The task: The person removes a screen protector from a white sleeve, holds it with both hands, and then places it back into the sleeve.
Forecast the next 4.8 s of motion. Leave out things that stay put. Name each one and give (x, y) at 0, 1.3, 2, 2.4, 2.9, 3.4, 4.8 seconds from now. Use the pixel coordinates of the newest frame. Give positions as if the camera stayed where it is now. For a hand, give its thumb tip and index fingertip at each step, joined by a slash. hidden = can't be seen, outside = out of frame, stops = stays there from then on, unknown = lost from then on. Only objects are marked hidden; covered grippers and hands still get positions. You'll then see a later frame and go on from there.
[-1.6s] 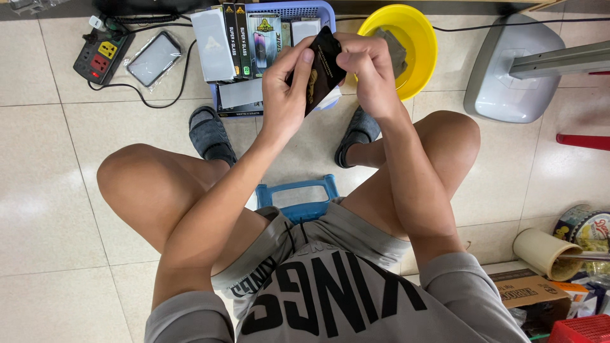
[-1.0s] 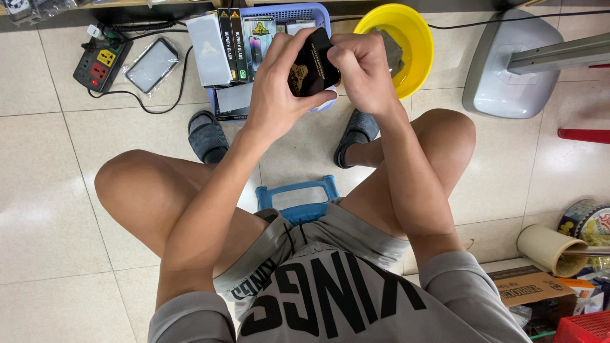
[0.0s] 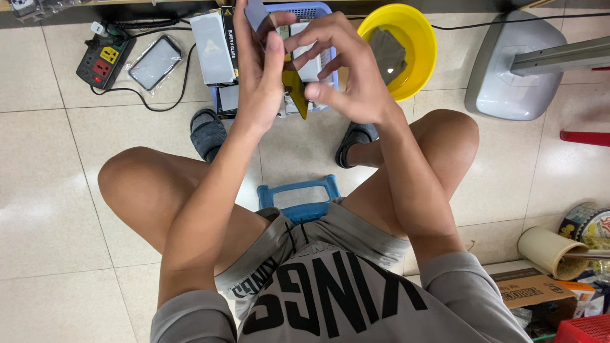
black screen protector with gold logo: (281, 62) (300, 65) (314, 80) (316, 85) (320, 88) (315, 82) (310, 75)
left hand: (274, 39)/outside (261, 30)/(321, 39) (285, 40)/(342, 61) (285, 43)/(338, 56) (301, 48)/(349, 82) (286, 40)/(346, 69) (307, 57)/(321, 30)
right hand: (307, 90)/(299, 48) (290, 95)/(327, 4) (333, 33)/(341, 35) (293, 88)/(314, 30) (323, 37)/(321, 41) (320, 47)/(324, 34) (321, 46)/(330, 28)

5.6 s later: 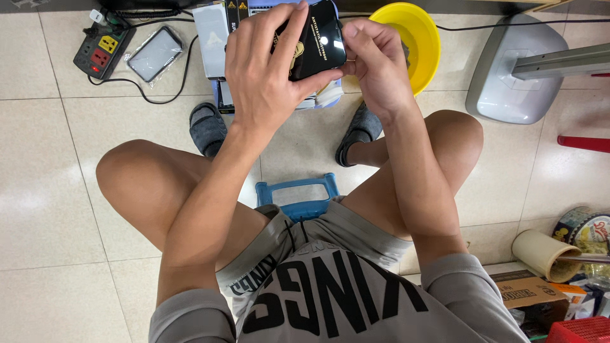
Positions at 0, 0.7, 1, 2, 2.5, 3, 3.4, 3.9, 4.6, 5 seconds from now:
black screen protector with gold logo: (305, 46) (299, 46) (299, 46) (298, 48) (296, 46) (298, 43) (313, 57) (314, 86) (311, 84) (308, 69)
left hand: (346, 70)/(303, 8) (345, 72)/(328, 34) (347, 71)/(325, 34) (346, 60)/(329, 34) (343, 54)/(328, 31) (334, 54)/(320, 28) (333, 55)/(299, 3) (323, 50)/(320, 60) (321, 47)/(317, 56) (306, 32)/(308, 19)
right hand: (347, 28)/(347, 54) (350, 31)/(341, 48) (350, 30)/(343, 47) (352, 31)/(346, 50) (332, 55)/(339, 36) (330, 46)/(332, 30) (347, 29)/(347, 32) (333, 47)/(334, 49) (336, 42)/(326, 30) (330, 44)/(327, 54)

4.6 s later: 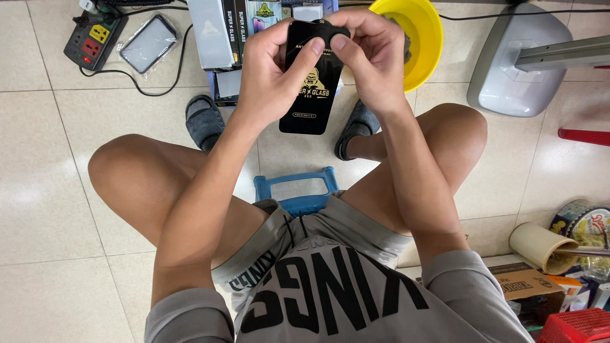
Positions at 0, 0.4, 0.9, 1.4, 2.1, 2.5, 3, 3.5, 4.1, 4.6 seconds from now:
black screen protector with gold logo: (311, 79) (307, 63) (298, 74) (300, 81) (308, 61) (355, 53) (348, 50) (351, 24) outside (381, 5)
white translucent sleeve: (228, 84) (228, 84) (228, 84) (228, 84) (228, 84) (228, 84) (243, 93) (299, 69) (343, 76) (334, 81)
left hand: (322, 40)/(317, 50) (306, 24)/(308, 11) (290, 11)/(295, 33) (261, 2)/(259, 51) (236, 7)/(291, 10) (279, 69)/(283, 76) (246, 110)/(252, 94) (288, 55)/(289, 54) (332, 64)/(331, 45) (330, 67)/(334, 51)
right hand: (337, 35)/(327, 22) (331, 36)/(328, 47) (312, 46)/(320, 61) (316, 45)/(324, 62) (333, 30)/(333, 45) outside/(373, 25) outside/(389, 38) outside/(394, 19) outside outside/(425, 5)

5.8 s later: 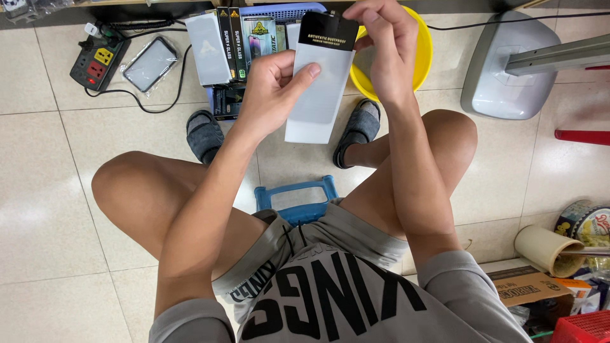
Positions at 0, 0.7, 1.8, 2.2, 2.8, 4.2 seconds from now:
black screen protector with gold logo: (322, 59) (301, 71) hidden hidden hidden hidden
white translucent sleeve: (316, 93) (297, 69) (304, 51) stops
white translucent sleeve: (208, 50) (208, 50) (208, 50) (208, 50) (208, 50) (291, 41)
left hand: (319, 68)/(283, 88) (288, 39)/(284, 22) (260, 45)/(261, 36) (327, 86)/(329, 76) (333, 87)/(337, 74) (282, 2)/outside
right hand: (369, 16)/(348, 18) (320, 46)/(319, 30) (314, 62)/(318, 58) (312, 57)/(318, 56) (209, 71)/(230, 72) (297, 122)/(312, 51)

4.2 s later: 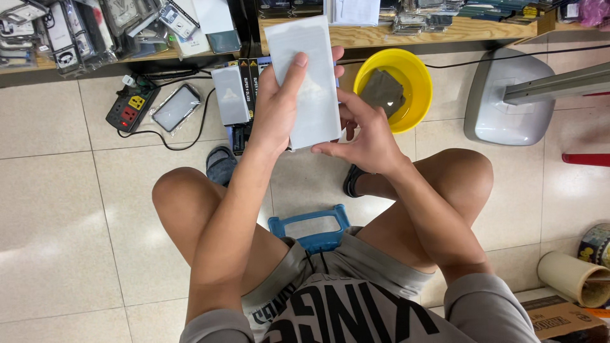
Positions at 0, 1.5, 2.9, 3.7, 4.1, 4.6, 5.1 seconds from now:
black screen protector with gold logo: (306, 84) (299, 20) (357, 98) (369, 95) (374, 97) (377, 74) (413, 61)
white translucent sleeve: (305, 83) (306, 81) (339, 151) (356, 145) (362, 143) (374, 148) (319, 134)
left hand: (304, 56)/(326, 46) (310, 62)/(330, 57) (339, 137)/(342, 130) (340, 137)/(345, 132) (336, 133)/(341, 134) (343, 142)/(350, 139) (300, 134)/(296, 138)
right hand: (314, 152)/(326, 92) (316, 126)/(340, 126) (386, 50)/(350, 52) (417, 43)/(355, 48) (408, 52)/(374, 53) (437, 41)/(350, 42) (467, 36)/(411, 23)

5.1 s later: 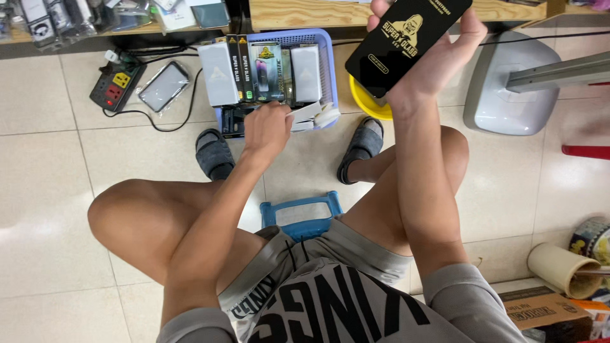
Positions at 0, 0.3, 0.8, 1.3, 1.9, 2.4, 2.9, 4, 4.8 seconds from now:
black screen protector with gold logo: (406, 36) (403, 26) (387, 39) (357, 60) (343, 71) (339, 78) (342, 73) (336, 67) (339, 67)
white translucent sleeve: (297, 113) (257, 119) (245, 116) (245, 116) (245, 116) (245, 116) hidden hidden hidden
left hand: (291, 116)/(286, 120) (252, 121)/(253, 124) (306, 104)/(299, 96) (344, 138)/(314, 41) (336, 144)/(318, 41) (335, 158)/(311, 25) (334, 145)/(307, 21) (329, 128)/(299, 22) (328, 127)/(304, 23)
right hand: (465, 8)/outside (471, 0)/outside outside/(371, 16) (401, 9)/(334, 45) (381, 19)/(315, 49) (371, 29)/(314, 39) (379, 34)/(309, 35) (342, 53)/(313, 61) (366, 44)/(307, 44)

